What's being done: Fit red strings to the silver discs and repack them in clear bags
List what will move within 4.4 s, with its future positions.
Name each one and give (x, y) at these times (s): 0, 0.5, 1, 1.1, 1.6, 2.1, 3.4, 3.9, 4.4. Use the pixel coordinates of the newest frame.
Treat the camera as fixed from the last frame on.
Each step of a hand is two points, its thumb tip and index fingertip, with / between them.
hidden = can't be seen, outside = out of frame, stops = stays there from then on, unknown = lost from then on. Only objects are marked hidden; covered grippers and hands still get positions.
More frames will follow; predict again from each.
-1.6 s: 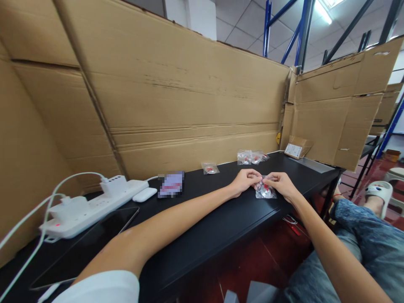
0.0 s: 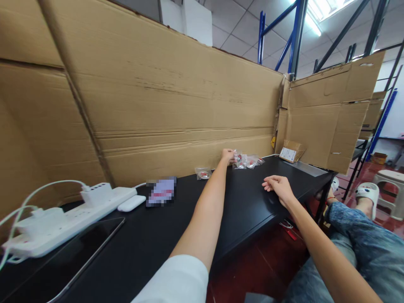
clear zip bag: (203, 173) (203, 173) (207, 174) (212, 174) (256, 186) (256, 177) (248, 178) (225, 177) (225, 177)
silver disc: (203, 174) (203, 174) (206, 175) (211, 175) (257, 187) (260, 178) (267, 179) (267, 181) (265, 181)
left hand: (238, 150)/(236, 151) (234, 155)/(234, 154) (207, 176)/(205, 171) (213, 176)/(209, 172) (260, 181)/(257, 180) (254, 178)/(250, 174) (244, 171)/(242, 171) (259, 182)/(260, 170) (260, 178)/(260, 179)

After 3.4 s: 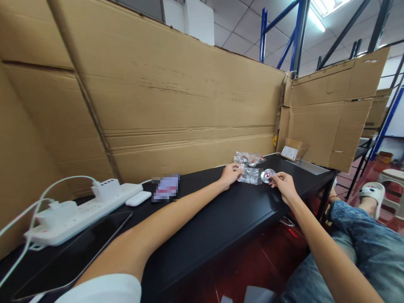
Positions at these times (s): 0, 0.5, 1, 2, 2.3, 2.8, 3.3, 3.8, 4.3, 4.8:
clear zip bag: (249, 175) (227, 174) stops
silver disc: (268, 176) (268, 178) (265, 178) (260, 179) (255, 178) (256, 181) hidden hidden hidden hidden
red string: (268, 175) (268, 178) hidden hidden (261, 180) (263, 189) stops
left hand: (245, 169)/(243, 169) (260, 179)/(261, 168) (261, 176)/(261, 177) (264, 178)/(264, 182) (254, 176)/(256, 178) (251, 178)/(253, 178) (259, 182)/(265, 180) (261, 184)/(268, 184) (262, 185)/(270, 183) (263, 185)/(268, 180)

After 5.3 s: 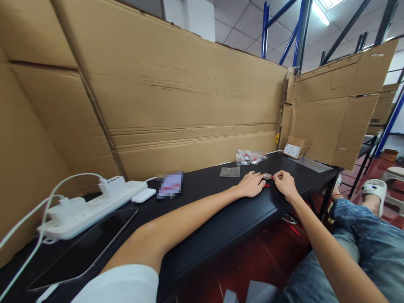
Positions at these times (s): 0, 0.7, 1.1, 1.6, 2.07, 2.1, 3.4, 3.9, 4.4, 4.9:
silver disc: hidden (256, 178) (253, 175) (261, 174) (263, 175) (263, 175) (263, 176) (262, 174) (259, 175) (251, 170)
red string: (266, 186) (266, 186) (263, 185) (271, 175) (267, 175) (267, 175) hidden (264, 173) (264, 174) (266, 177)
left hand: (265, 180)/(267, 176) (255, 177)/(255, 176) (252, 173)/(252, 172) (260, 173)/(261, 175) (264, 174)/(266, 177) (264, 174)/(267, 177) (266, 175)/(264, 175) (262, 179)/(262, 176) (260, 169)/(260, 171) (253, 170)/(253, 173)
right hand: (275, 177)/(273, 179) (270, 182)/(268, 183) (265, 186)/(261, 186) (270, 173)/(271, 175) (268, 177)/(267, 175) (268, 177)/(267, 175) (267, 175)/(264, 177) (260, 177)/(260, 166) (262, 176)/(262, 166) (266, 180)/(265, 180)

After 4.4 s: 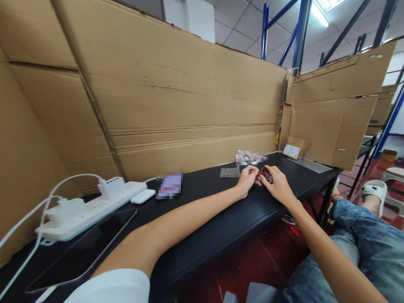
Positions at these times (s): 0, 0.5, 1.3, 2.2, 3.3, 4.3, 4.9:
silver disc: (259, 176) (251, 171) hidden hidden hidden hidden hidden
red string: (264, 174) (266, 178) hidden (273, 171) (273, 171) (273, 173) (271, 174)
left hand: (260, 169)/(260, 171) (253, 170)/(253, 173) (264, 174)/(262, 174) (268, 169)/(273, 171) (272, 173)/(273, 170) (272, 174)/(273, 170) (268, 173)/(269, 170)
right hand: (262, 177)/(262, 167) (265, 181)/(265, 180) (270, 175)/(266, 177) (274, 171)/(270, 172) (274, 171)/(272, 173) (274, 173)/(272, 174) (272, 174)/(268, 173)

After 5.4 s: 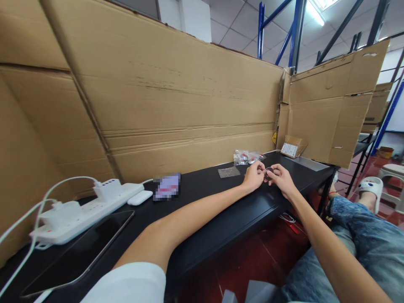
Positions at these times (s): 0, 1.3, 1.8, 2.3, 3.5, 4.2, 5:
silver disc: hidden (256, 177) (260, 175) (265, 174) (265, 178) stops
red string: hidden (256, 179) hidden hidden (266, 178) stops
left hand: (264, 172)/(265, 170) (254, 175)/(256, 178) (261, 172)/(263, 173) (263, 175)/(263, 172) stops
right hand: (266, 171)/(270, 170) (261, 178)/(260, 172) (262, 179)/(259, 172) (265, 175)/(266, 172) (267, 177)/(266, 175) (265, 180)/(267, 178) (267, 178)/(271, 178)

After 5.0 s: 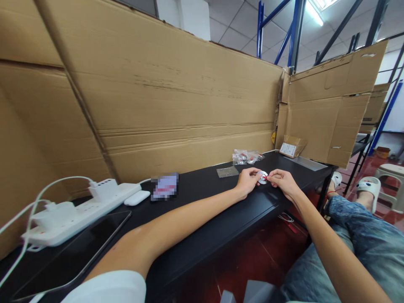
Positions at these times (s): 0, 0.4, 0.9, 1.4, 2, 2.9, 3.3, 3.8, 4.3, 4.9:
clear zip bag: (227, 172) (227, 172) (236, 170) (246, 169) (258, 168) (258, 175) (263, 180) (264, 173) (264, 181) (264, 182)
left hand: (264, 174)/(265, 173) (263, 173)/(264, 173) (239, 167)/(239, 167) (242, 171)/(243, 167) (261, 174)/(260, 167) (263, 176)/(262, 170) (270, 180)/(266, 174) (265, 172)/(259, 169) (264, 173)/(262, 175) (258, 168)/(260, 173)
right hand: (266, 178)/(270, 178) (267, 177)/(271, 178) (268, 177)/(273, 177) (267, 177)/(272, 177) (270, 174)/(275, 175) (271, 173)/(276, 174) (268, 177)/(270, 177) (269, 172)/(272, 168) (270, 172)/(272, 175) (270, 175)/(269, 174)

